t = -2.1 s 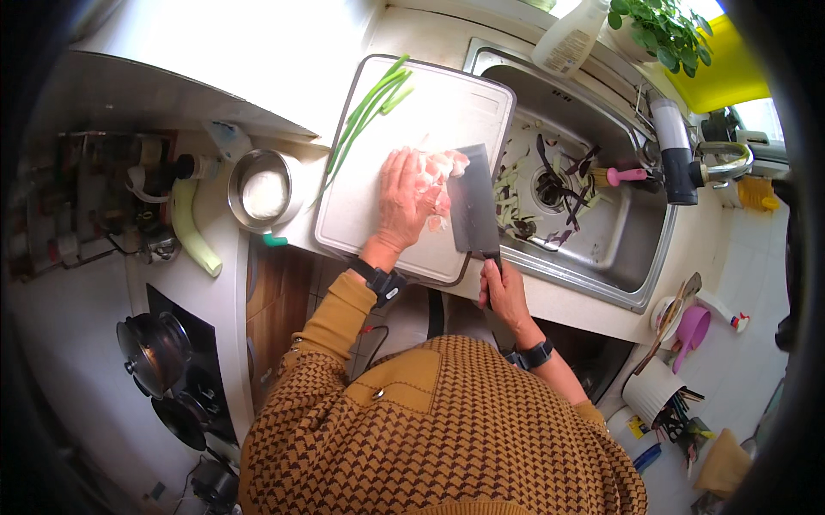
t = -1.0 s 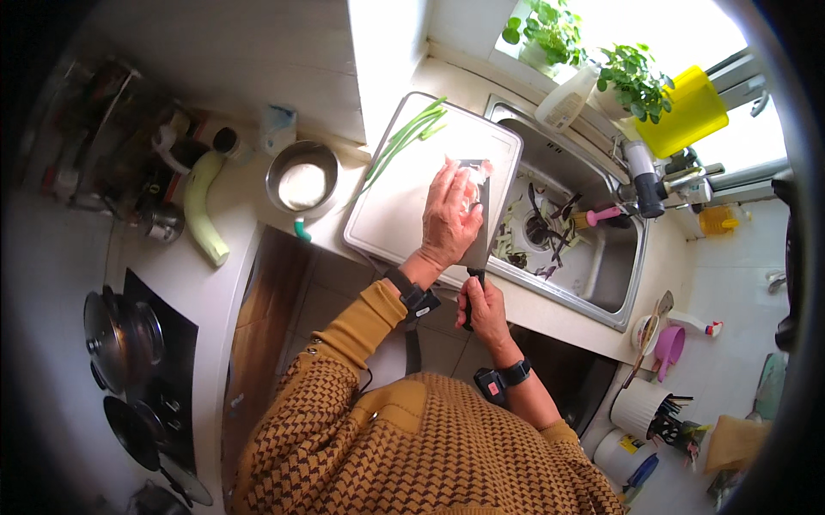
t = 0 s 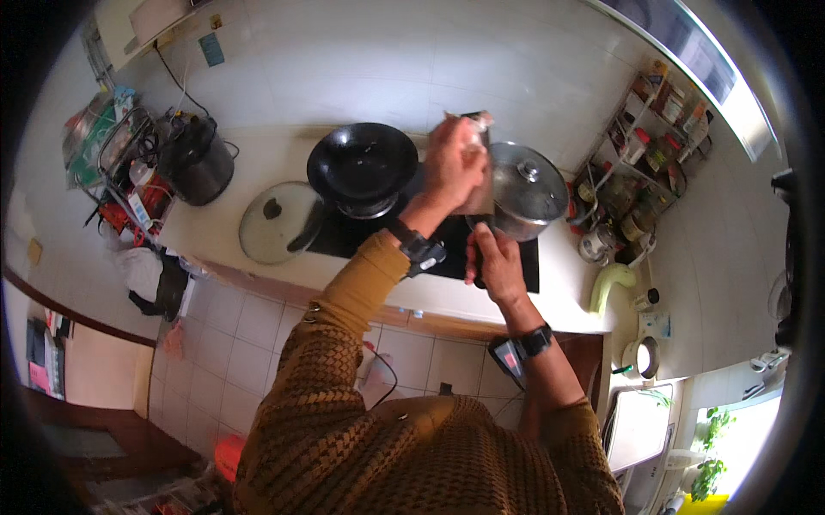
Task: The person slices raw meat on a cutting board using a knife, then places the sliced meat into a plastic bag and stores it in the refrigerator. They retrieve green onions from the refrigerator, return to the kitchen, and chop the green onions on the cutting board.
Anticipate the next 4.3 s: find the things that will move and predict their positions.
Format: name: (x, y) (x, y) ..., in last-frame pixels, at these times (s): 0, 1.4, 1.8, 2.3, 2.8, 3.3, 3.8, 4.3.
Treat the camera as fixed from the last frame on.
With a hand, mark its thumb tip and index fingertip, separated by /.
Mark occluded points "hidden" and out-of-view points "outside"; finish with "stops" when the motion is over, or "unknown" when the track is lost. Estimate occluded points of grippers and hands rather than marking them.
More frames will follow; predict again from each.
steel cleaver with black handle: (480, 193) (385, 130) (385, 121) (421, 119) (562, 276) (615, 449) (605, 464) (609, 442)
pile of raw meat slices: (473, 131) (371, 171) stops
left hand: (481, 153)/(471, 126) (368, 134)/(366, 129) (382, 146)/(383, 135) (332, 102)/(348, 107) (425, 123)/(443, 123) (607, 386)/(605, 387) (618, 421)/(624, 415) (620, 421)/(625, 418)
right hand: (481, 226)/(473, 249) (393, 171)/(396, 185) (392, 160)/(392, 176) (429, 167)/(422, 182) (550, 340)/(540, 352) (588, 470)/(578, 470) (584, 480)/(574, 480) (591, 454)/(580, 455)

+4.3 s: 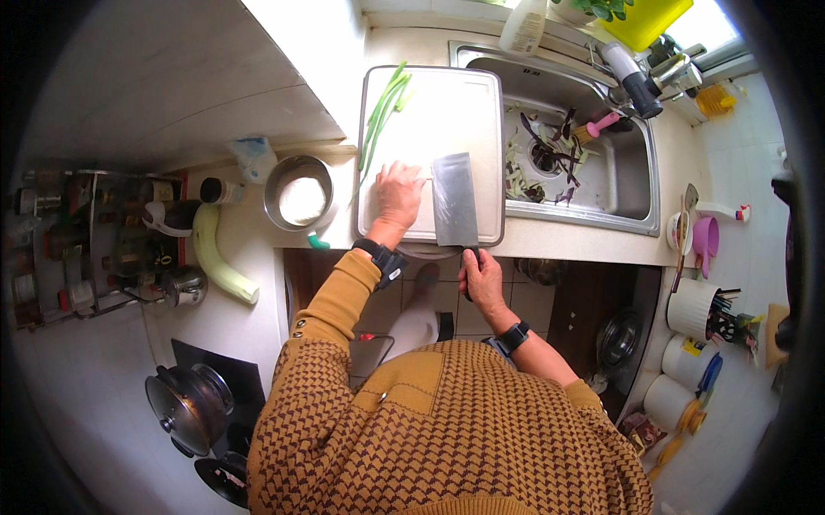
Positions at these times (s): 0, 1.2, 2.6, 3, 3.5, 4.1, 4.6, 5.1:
steel cleaver with black handle: (455, 205) (233, 436) (256, 438) (423, 272) (506, 205) (513, 137) (471, 142) (476, 150)
bunch of green onions: (383, 113) (383, 113) (383, 113) (383, 113) (389, 100) (443, 154) (428, 169) (423, 170)
left hand: (424, 181)/(420, 170) (212, 464)/(205, 465) (215, 495)/(205, 491) (310, 357)/(309, 347) (402, 110)/(390, 99) (455, 145)/(451, 134) (446, 173)/(427, 147) (440, 174)/(415, 152)
right hand: (466, 250)/(465, 264) (286, 442)/(301, 439) (310, 449)/(309, 433) (467, 322)/(467, 310) (532, 252)/(534, 245) (542, 176)/(540, 175) (510, 177)/(509, 170) (515, 183)/(511, 168)

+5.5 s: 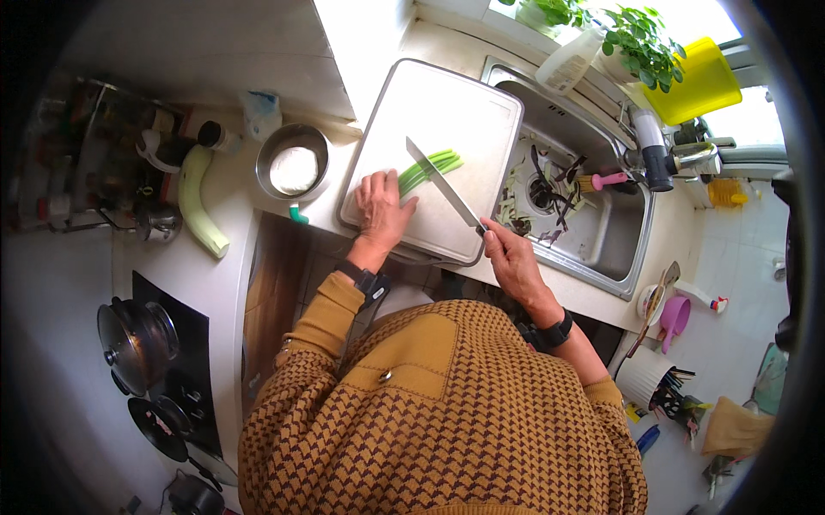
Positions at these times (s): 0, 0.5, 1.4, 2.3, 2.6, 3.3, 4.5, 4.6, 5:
steel cleaver with black handle: (445, 188) (430, 181) (491, 164) (474, 171) (464, 176) (457, 168) (436, 152) stops
bunch of green onions: (412, 176) (417, 172) (432, 167) (421, 168) (418, 168) (416, 171) (406, 176) stops
left hand: (412, 201)/(396, 175) (410, 188)/(409, 188) (449, 175)/(437, 140) (436, 175)/(443, 166) (438, 174)/(443, 166) (437, 175)/(440, 171) (431, 179)/(435, 175) (432, 180)/(434, 176) (432, 172)/(434, 165)
right hand: (487, 233)/(484, 221) (468, 223)/(467, 214) (515, 205)/(517, 195) (506, 219)/(504, 207) (499, 216)/(496, 206) (488, 202)/(485, 196) (473, 186)/(471, 183) stops

